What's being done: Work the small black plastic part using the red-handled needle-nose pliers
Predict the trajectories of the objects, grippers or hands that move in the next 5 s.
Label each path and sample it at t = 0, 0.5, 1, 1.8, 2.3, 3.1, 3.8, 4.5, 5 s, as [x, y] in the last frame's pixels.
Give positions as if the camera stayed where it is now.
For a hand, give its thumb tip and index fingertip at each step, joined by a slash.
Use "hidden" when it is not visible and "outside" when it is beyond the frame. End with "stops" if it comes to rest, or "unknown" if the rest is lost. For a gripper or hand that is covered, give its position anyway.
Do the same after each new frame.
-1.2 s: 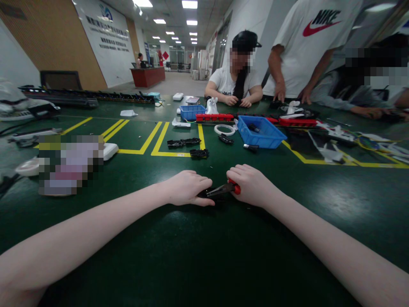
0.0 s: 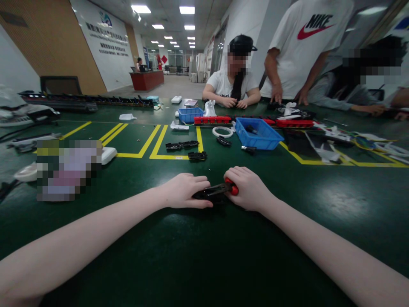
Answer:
left hand: [212, 206]/[205, 195] [211, 207]/[214, 193] [208, 205]/[205, 197] [211, 213]/[205, 197] [209, 213]/[203, 197] [210, 214]/[219, 192] [211, 212]/[213, 197] [213, 212]/[200, 198] [213, 212]/[200, 199]

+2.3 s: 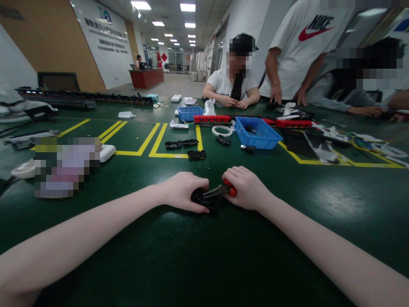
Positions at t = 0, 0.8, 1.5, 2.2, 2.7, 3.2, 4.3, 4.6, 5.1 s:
left hand: [208, 211]/[202, 195] [209, 211]/[218, 190] [210, 210]/[212, 195] [212, 210]/[199, 196] stops
right hand: [224, 190]/[224, 186] [223, 188]/[224, 185] [222, 187]/[224, 185] [223, 188]/[225, 188] [223, 188]/[225, 187] [224, 188]/[225, 188] [226, 191]/[226, 190] [225, 192]/[226, 191] [218, 196]/[224, 191]

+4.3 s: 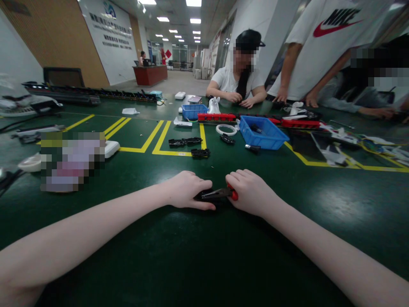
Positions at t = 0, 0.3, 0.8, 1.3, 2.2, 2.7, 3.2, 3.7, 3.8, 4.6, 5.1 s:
right hand: [230, 191]/[230, 190] [228, 191]/[230, 191] [221, 196]/[228, 191] [221, 197]/[220, 182] [229, 189]/[229, 173] [230, 189]/[228, 173] [229, 193]/[230, 174] [232, 192]/[230, 175] [231, 193]/[230, 176] [238, 183]/[229, 179] [238, 183]/[228, 173]

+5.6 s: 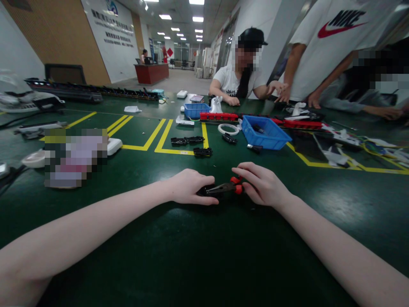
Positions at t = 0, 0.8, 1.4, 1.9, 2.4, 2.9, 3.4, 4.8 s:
right hand: [244, 182]/[233, 170] [240, 183]/[234, 178] [239, 186]/[232, 177] [241, 183]/[234, 176] [242, 182]/[233, 179] [243, 181]/[235, 178] [242, 183]/[235, 179] [233, 193]/[230, 176]

